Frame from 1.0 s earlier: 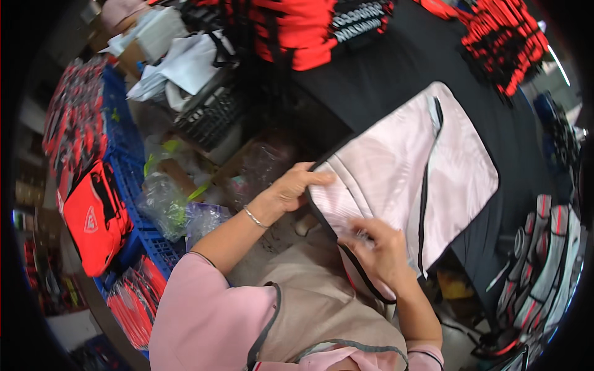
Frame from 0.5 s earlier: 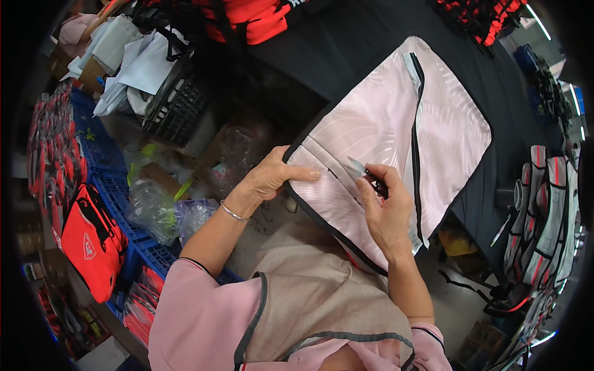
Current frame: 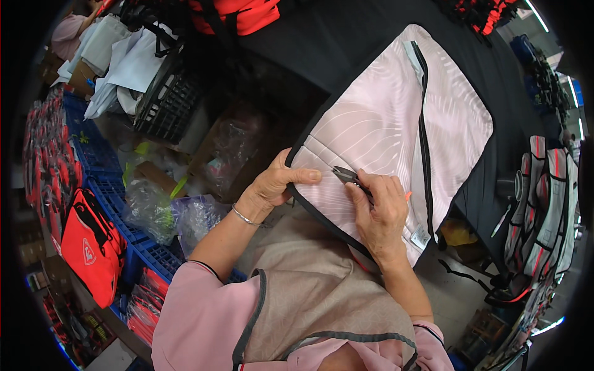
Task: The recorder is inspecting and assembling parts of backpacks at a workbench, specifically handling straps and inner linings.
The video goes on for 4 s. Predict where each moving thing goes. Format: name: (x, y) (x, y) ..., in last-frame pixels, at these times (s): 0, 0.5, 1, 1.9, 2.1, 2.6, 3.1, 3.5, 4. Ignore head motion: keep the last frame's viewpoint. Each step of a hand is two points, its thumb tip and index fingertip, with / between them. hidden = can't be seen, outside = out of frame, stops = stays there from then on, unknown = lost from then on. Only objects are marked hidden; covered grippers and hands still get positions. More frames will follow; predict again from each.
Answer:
black thread snips: (353, 179) (357, 181) (350, 178) (379, 201) (378, 200) (375, 191) (384, 168) (383, 209) (383, 209)
left hand: (319, 177)/(327, 155) (318, 178)/(327, 155) (316, 175)/(323, 155) (338, 186)/(344, 180) (337, 184)/(342, 178) (332, 176)/(335, 171) (342, 191)/(339, 176) (348, 194)/(348, 180) (348, 193)/(349, 180)
right hand: (352, 187)/(362, 175) (356, 189)/(365, 179) (351, 184)/(361, 174) (376, 209)/(389, 199) (375, 206)/(386, 198) (373, 193)/(383, 185) (379, 174)/(381, 168) (378, 216)/(391, 208) (380, 214)/(392, 207)

